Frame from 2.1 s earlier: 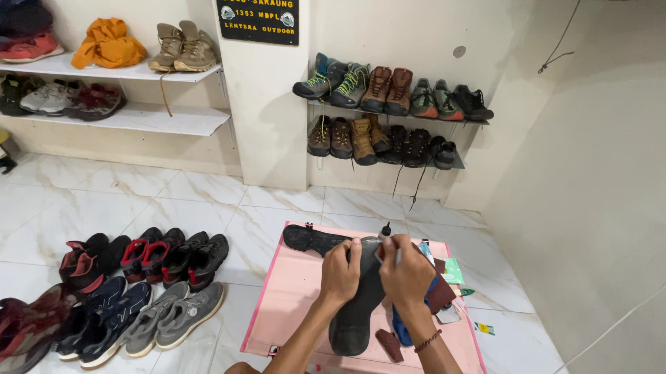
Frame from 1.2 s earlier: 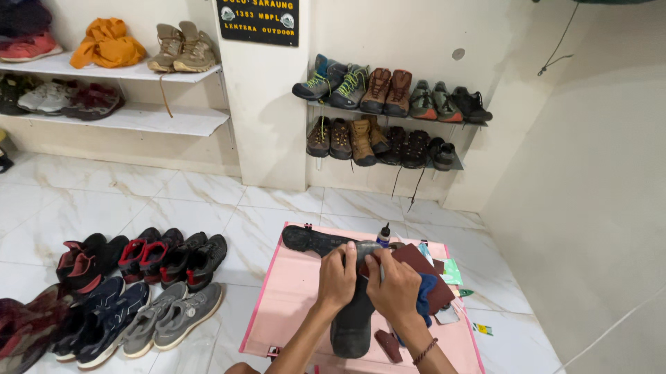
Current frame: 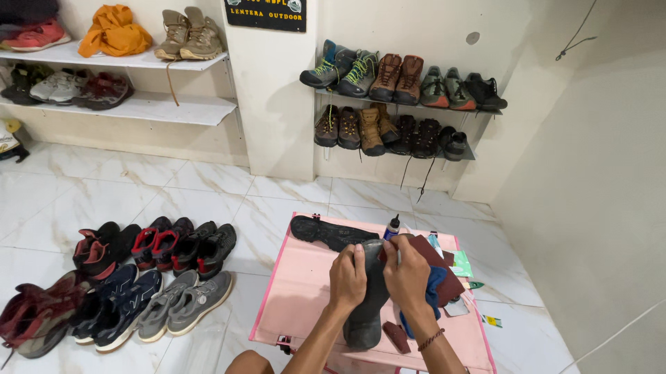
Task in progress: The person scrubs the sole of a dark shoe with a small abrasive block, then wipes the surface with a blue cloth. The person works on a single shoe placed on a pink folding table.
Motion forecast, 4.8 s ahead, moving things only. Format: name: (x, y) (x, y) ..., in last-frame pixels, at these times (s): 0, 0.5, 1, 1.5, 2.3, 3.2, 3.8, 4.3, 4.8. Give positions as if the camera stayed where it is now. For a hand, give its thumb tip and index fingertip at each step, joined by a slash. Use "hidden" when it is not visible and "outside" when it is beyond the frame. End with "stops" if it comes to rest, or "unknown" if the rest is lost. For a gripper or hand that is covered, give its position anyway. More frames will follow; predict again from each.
small reddish-brown sandpaper piece: (384, 253) (376, 265) (384, 254) (377, 265) (376, 264) (384, 253) (371, 261) (369, 263) (368, 270)
left hand: (359, 248)/(361, 263) (360, 248)/(363, 262) (361, 252)/(361, 268) (359, 252)/(360, 267) (358, 254)/(359, 270) (360, 256)/(362, 271) (347, 256)/(350, 272) stops
right hand: (389, 243)/(389, 247) (382, 255)/(382, 258) (393, 245)/(392, 250) (386, 254)/(389, 259) (384, 254)/(384, 258) (393, 243)/(393, 247) (379, 249)/(379, 251) (375, 251)/(377, 252) (374, 258)/(376, 261)

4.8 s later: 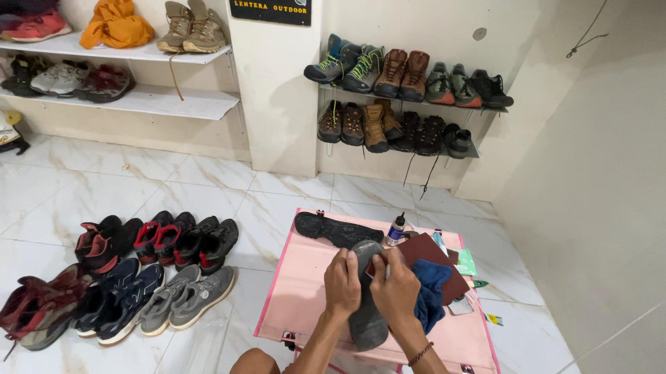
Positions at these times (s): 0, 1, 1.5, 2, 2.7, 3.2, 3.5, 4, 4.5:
dark grey shoe: (367, 297) (369, 292) (370, 289) (377, 255) (362, 265) (349, 265) stops
small reddish-brown sandpaper piece: (373, 268) (379, 298) (385, 305) (395, 309) (392, 307) (395, 251) (389, 247) (392, 251) (393, 240)
left hand: (350, 253)/(352, 268) (355, 254)/(356, 267) (372, 241)/(377, 238) (387, 238)/(367, 185) (390, 260)/(379, 227) (387, 271)/(371, 237) (394, 268)/(377, 239) (391, 273)/(376, 243) (388, 269)/(375, 242)
right hand: (379, 257)/(381, 259) (380, 289)/(380, 290) (392, 300)/(389, 294) (403, 307)/(401, 298) (403, 311)/(399, 301) (385, 244)/(389, 242) (381, 243)/(387, 241) (388, 243)/(392, 245) (392, 231)/(399, 233)

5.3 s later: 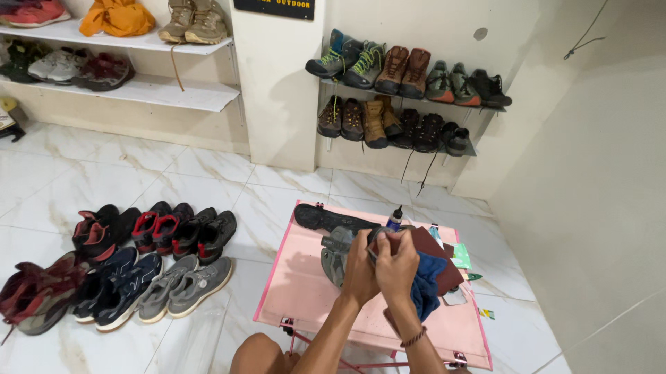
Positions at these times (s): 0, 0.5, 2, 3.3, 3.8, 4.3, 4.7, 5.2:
small reddish-brown sandpaper piece: (387, 243) (391, 236) (387, 239) (384, 237) (400, 248) (383, 276) (356, 257) (366, 258)
left hand: (393, 259)/(377, 235) (387, 259)/(368, 240) (380, 253)/(365, 241) (374, 261)/(366, 236) (376, 266)/(360, 241) (343, 264)/(350, 232) (337, 231)/(340, 242) (342, 238)/(345, 246)
right hand: (382, 235)/(387, 237) (389, 227)/(390, 233) (384, 231)/(384, 235) (381, 229)/(383, 233) (401, 233)/(403, 239) (388, 265)/(387, 266) (357, 248)/(357, 248) (371, 253)/(373, 256)

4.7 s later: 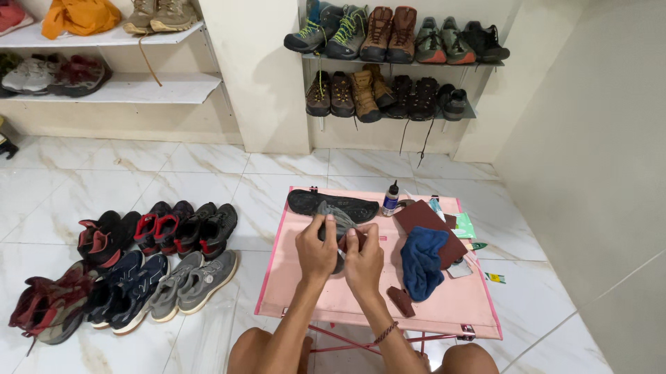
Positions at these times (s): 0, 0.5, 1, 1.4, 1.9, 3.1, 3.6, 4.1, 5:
small reddish-brown sandpaper piece: (353, 241) (365, 240) (377, 251) (374, 247) (368, 246) (365, 245) (366, 243) (371, 242) (376, 246)
left hand: (330, 217)/(334, 227) (335, 224)/(340, 232) (345, 222)/(345, 233) (346, 228)/(343, 242) (333, 228)/(330, 245) (327, 230)/(327, 243) (324, 227)/(322, 243) (330, 228)/(328, 244) (346, 222)/(347, 229)
right hand: (353, 231)/(354, 232) (370, 235)/(373, 237) (372, 244)/(372, 246) (372, 239)/(371, 242) (365, 243)/(366, 246) (363, 242)/(363, 246) (367, 239)/(369, 244) stops

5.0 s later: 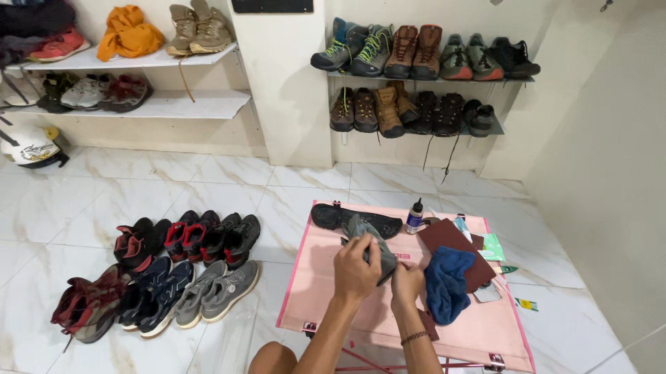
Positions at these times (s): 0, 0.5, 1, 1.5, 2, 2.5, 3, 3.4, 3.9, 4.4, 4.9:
small reddish-brown sandpaper piece: (402, 266) (404, 278) (409, 264) (410, 269) (415, 278) (418, 273) (409, 286) (417, 285) (406, 269) (411, 273) (403, 272)
left hand: (373, 242)/(374, 249) (382, 244)/(380, 255) (382, 245)/(378, 257) (383, 248)/(377, 261) (387, 249)/(383, 260) (390, 253)/(388, 263) (392, 257)/(390, 265) (392, 259)/(389, 270) (379, 250)/(375, 263) (385, 253)/(384, 264) (374, 255)/(373, 266)
right hand: (397, 260)/(393, 261) (402, 271)/(402, 274) (406, 255)/(403, 262) (408, 263)/(405, 268) (411, 270)/(410, 277) (417, 266)/(414, 273) (409, 284)/(404, 281) (421, 278)/(419, 279) (403, 260)/(401, 268) (407, 265)/(405, 270) (399, 265)/(398, 267)

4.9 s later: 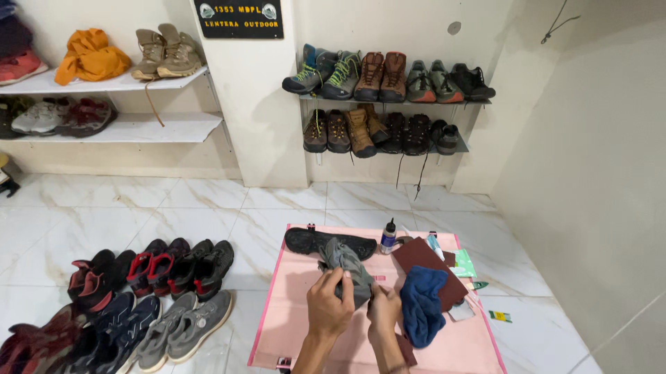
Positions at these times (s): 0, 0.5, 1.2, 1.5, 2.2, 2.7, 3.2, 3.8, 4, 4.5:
dark grey shoe: (348, 270) (347, 277) (342, 271) (340, 272) (339, 270) (338, 270) (336, 269) stops
small reddish-brown sandpaper piece: (378, 289) (376, 292) (371, 278) (368, 278) (369, 275) (369, 279) (368, 271) (369, 273) (365, 276) (366, 277)
left hand: (346, 274)/(345, 285) (331, 271)/(328, 288) (332, 270)/(330, 283) (329, 272)/(326, 287) (330, 270)/(327, 283) (329, 265)/(327, 278) (321, 263)/(319, 280) (320, 268)/(318, 282) (318, 266)/(314, 282) (317, 271)/(313, 288)
right hand: (374, 282)/(373, 284) (377, 285)/(376, 292) (373, 274)/(374, 277) (364, 274)/(363, 281) stops

